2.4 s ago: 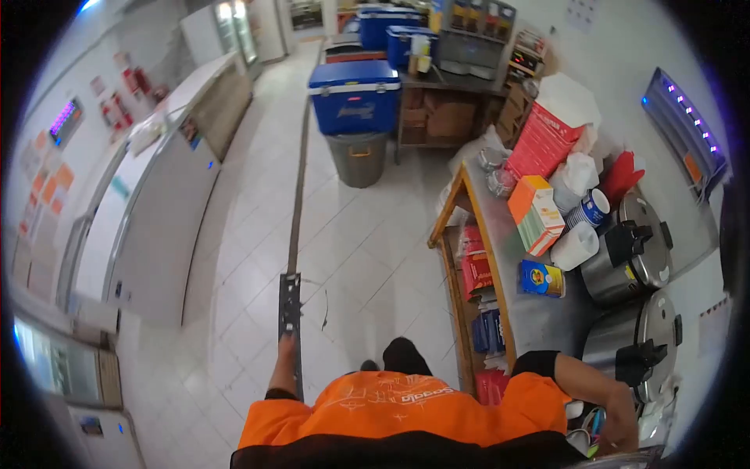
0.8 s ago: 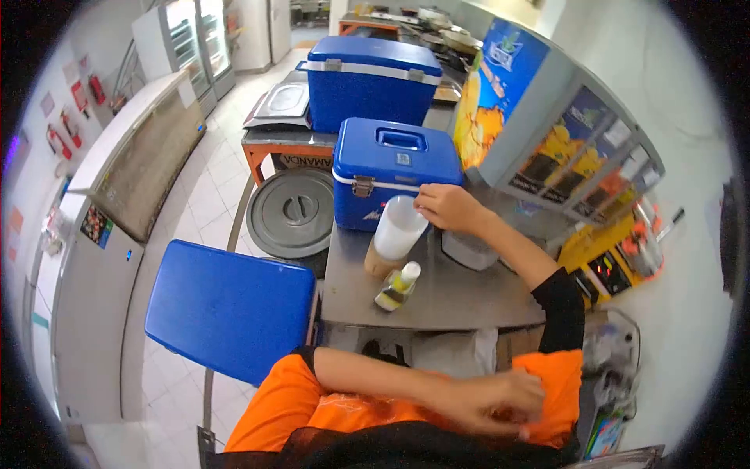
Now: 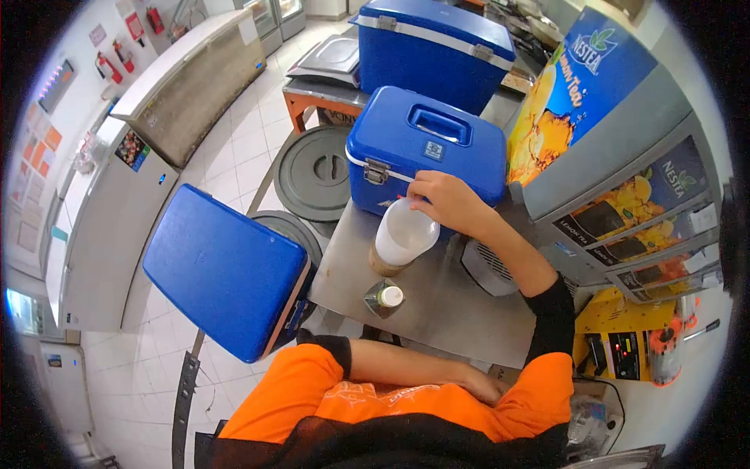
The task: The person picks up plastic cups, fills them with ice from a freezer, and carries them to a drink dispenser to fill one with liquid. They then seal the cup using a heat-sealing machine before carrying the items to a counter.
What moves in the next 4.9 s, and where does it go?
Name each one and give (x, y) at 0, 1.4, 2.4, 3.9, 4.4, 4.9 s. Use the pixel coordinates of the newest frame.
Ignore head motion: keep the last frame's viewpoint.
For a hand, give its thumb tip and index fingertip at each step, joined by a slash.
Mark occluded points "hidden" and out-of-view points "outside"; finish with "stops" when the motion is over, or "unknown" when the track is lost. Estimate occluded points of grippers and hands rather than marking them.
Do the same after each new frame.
clear plastic cup: (408, 230) (441, 209) (511, 209) (131, 435) (80, 404) (68, 414)
clear plastic cup: hidden (411, 225) (323, 217) (135, 440) (79, 409) (75, 420)
left hand: (497, 423)/(517, 409) (417, 256)/(408, 197) (341, 248)/(310, 192) (148, 443)/(117, 419) (84, 411)/(75, 397) (73, 425)/(73, 420)
right hand: (415, 209)/(415, 198) (440, 183)/(439, 168) (546, 155)/(550, 143) (115, 424)/(109, 421) (71, 392)/(68, 395) unknown

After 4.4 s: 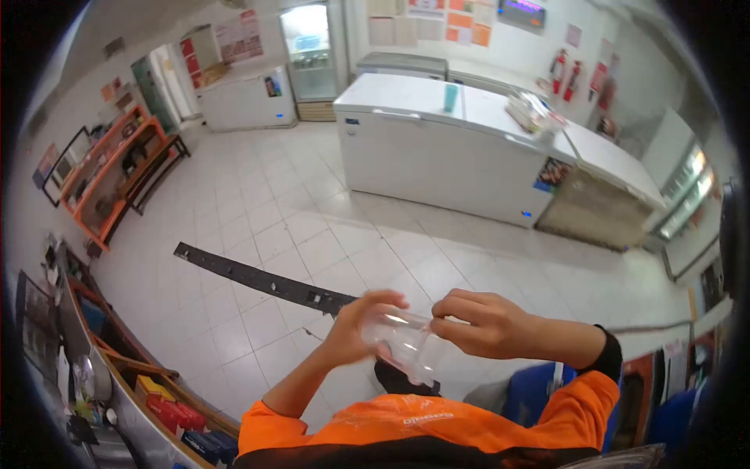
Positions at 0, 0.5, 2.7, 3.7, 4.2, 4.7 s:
clear plastic cup: (412, 346) (249, 152) (344, 51) (360, 53) (359, 56) (356, 57)
clear plastic cup: (384, 331) (246, 174) (337, 53) (359, 53) stops
sliding glass freezer lid: hidden hidden (361, 31) (391, 59) (417, 63) (419, 65)
left hand: (406, 369)/(409, 312) (234, 167)/(242, 166) (337, 49)/(345, 52) (357, 51)/(363, 54) (355, 54)/(361, 57) (353, 55)/(358, 59)
right hand: (450, 336)/(444, 332) (268, 147)/(260, 142) (349, 37)/(348, 38) (376, 60)/(375, 59) (392, 62)/(392, 63) (382, 75)/(383, 75)

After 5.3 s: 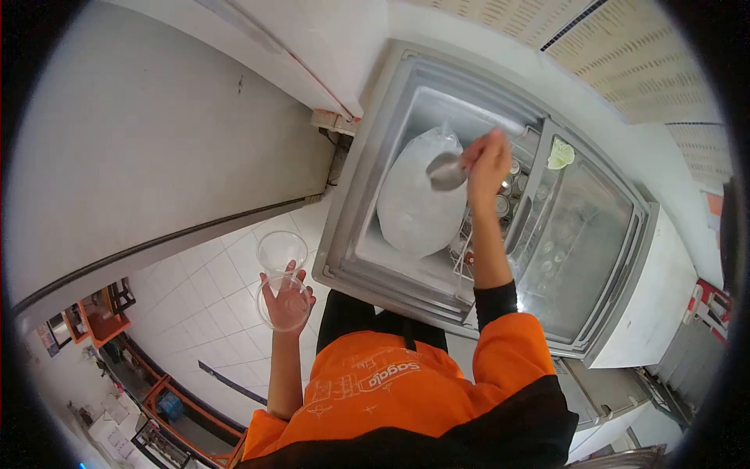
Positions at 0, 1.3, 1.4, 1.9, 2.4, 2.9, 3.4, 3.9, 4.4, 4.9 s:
clear plastic cup: (282, 256) (299, 245) (300, 244) (308, 234) (310, 235) (307, 235) (303, 236) (306, 237) (311, 239) (313, 243)
clear plastic cup: (285, 303) (295, 296) (294, 295) (299, 284) (301, 285) (298, 283) (295, 284) (298, 287) (301, 290) (303, 292)
metal ice scoop: (451, 170) (431, 141) (447, 133) (490, 136) (460, 128) (461, 126) (468, 111) (447, 136) (491, 142) (447, 139)
left hand: (261, 276)/(295, 263) (267, 254)/(304, 246) (266, 253)/(303, 244) (278, 244)/(316, 235) (279, 242)/(317, 238) (277, 241)/(315, 236) (273, 245)/(311, 240) (275, 247)/(314, 240) (282, 248)/(321, 240) (283, 252)/(321, 243)
right hand: (491, 133)/(475, 152) (455, 114)/(453, 131) (480, 114)/(475, 131) (525, 134)/(515, 147) (487, 121)/(480, 133) (495, 108)/(490, 124) (492, 99)/(484, 115) (477, 116)/(474, 134) (521, 137)/(515, 151) (468, 123)/(464, 137)

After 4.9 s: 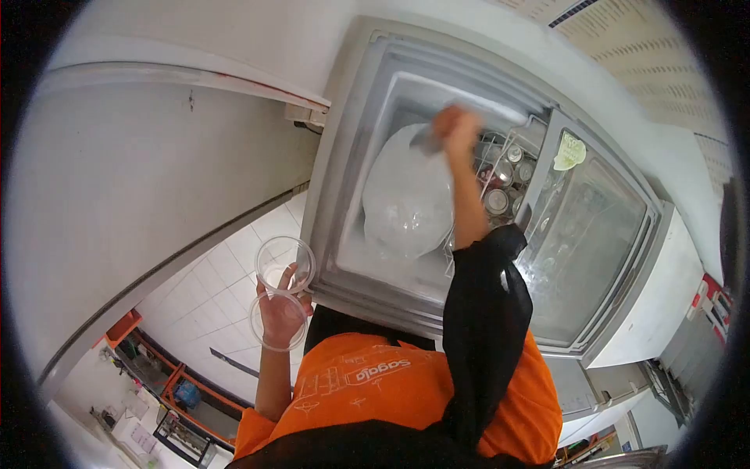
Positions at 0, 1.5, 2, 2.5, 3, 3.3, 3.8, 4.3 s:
clear plastic cup: (286, 266) (286, 281) (299, 287) (294, 299) (297, 301) (305, 302) (307, 304) (300, 304)
clear plastic cup: (280, 319) (280, 333) (288, 339) (288, 347) (294, 347) (300, 347) (300, 350) (294, 350)
metal ice scoop: (430, 138) (440, 165) (440, 203) (389, 195) (416, 210) (402, 212) (414, 211) (408, 218)
left hand: (255, 281)/(295, 264) (257, 289)/(291, 274) (263, 290)/(305, 280) (264, 307)/(302, 295) (270, 311)/(305, 298) stops
right hand: (457, 114)/(454, 130) (469, 147)/(462, 165) (470, 183)/(461, 198) (396, 177)/(400, 192) (456, 183)/(449, 196) (418, 187)/(416, 202) (436, 171)/(434, 187) (432, 182)/(427, 198)

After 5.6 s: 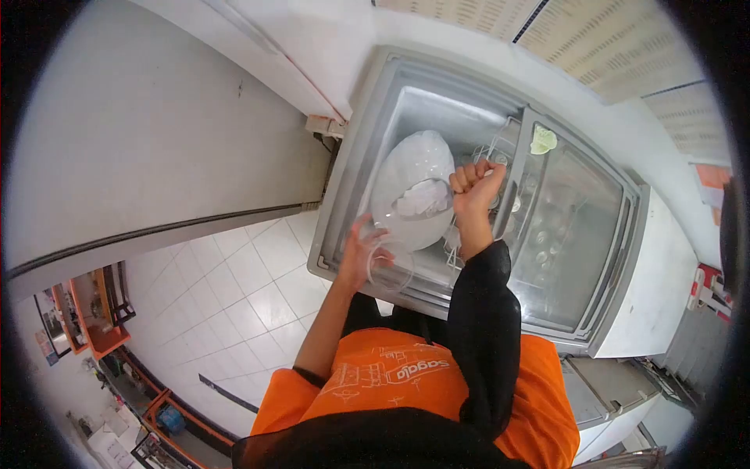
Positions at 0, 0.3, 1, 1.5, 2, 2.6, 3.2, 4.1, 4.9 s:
clear plastic cup: (377, 231) (400, 228) (298, 287) (302, 301) (304, 284) (308, 278) (324, 260) (414, 231) (271, 275)
clear plastic cup: (388, 266) (382, 267) (292, 329) (292, 338) (293, 328) (296, 325) (313, 308) (379, 269) (270, 317)
metal ice scoop: (427, 198) (420, 217) (395, 186) (394, 203) (408, 216) (401, 205) (410, 222) (450, 243) (400, 199)
left hand: (354, 226)/(370, 219) (368, 221)/(402, 218) (279, 279)/(309, 262) (277, 285)/(314, 267) (281, 280)/(315, 272) (282, 276)/(320, 269) (295, 263)/(332, 255) (384, 218)/(421, 228) (264, 273)/(286, 250)
right hand: (488, 161)/(479, 179) (469, 238)/(453, 246) (406, 169)/(406, 185) (397, 187)/(400, 203) (419, 183)/(418, 198) (410, 186)/(408, 200) (438, 182)/(435, 193) (541, 277)/(500, 281) (406, 182)/(405, 196)

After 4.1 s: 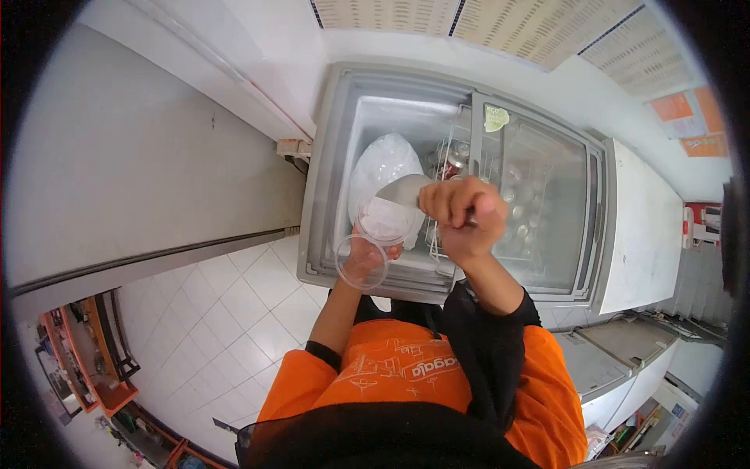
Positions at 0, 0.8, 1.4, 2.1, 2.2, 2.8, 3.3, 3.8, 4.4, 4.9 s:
clear plastic cup: (388, 219) (262, 288) (279, 292) (284, 290) (286, 287) (306, 266) (380, 212) (403, 198) (520, 194) (534, 195)
clear plastic cup: (362, 260) (267, 324) (279, 322) (281, 322) (282, 320) (301, 307) (364, 246) (380, 241) (480, 225) (383, 273)
metal ice scoop: (405, 191) (374, 200) (364, 208) (378, 219) (381, 218) (384, 217) (394, 178) (498, 172) (553, 245) (556, 250)
left hand: (358, 213)/(394, 215) (256, 283)/(274, 261) (266, 284)/(288, 262) (272, 286)/(294, 266) (275, 285)/(296, 264) (284, 266)/(316, 255) (347, 208)/(380, 204) (375, 189)/(409, 189) (478, 188)/(501, 204) (402, 237)/(398, 230)
right hand: (491, 197)/(462, 219) (376, 184)/(377, 197) (363, 194)/(367, 207) (390, 189)/(390, 202) (394, 189)/(392, 202) (413, 178)/(411, 188) (455, 115)/(449, 136) (544, 116)/(533, 143) (542, 200)/(543, 202) (556, 195)/(557, 201)

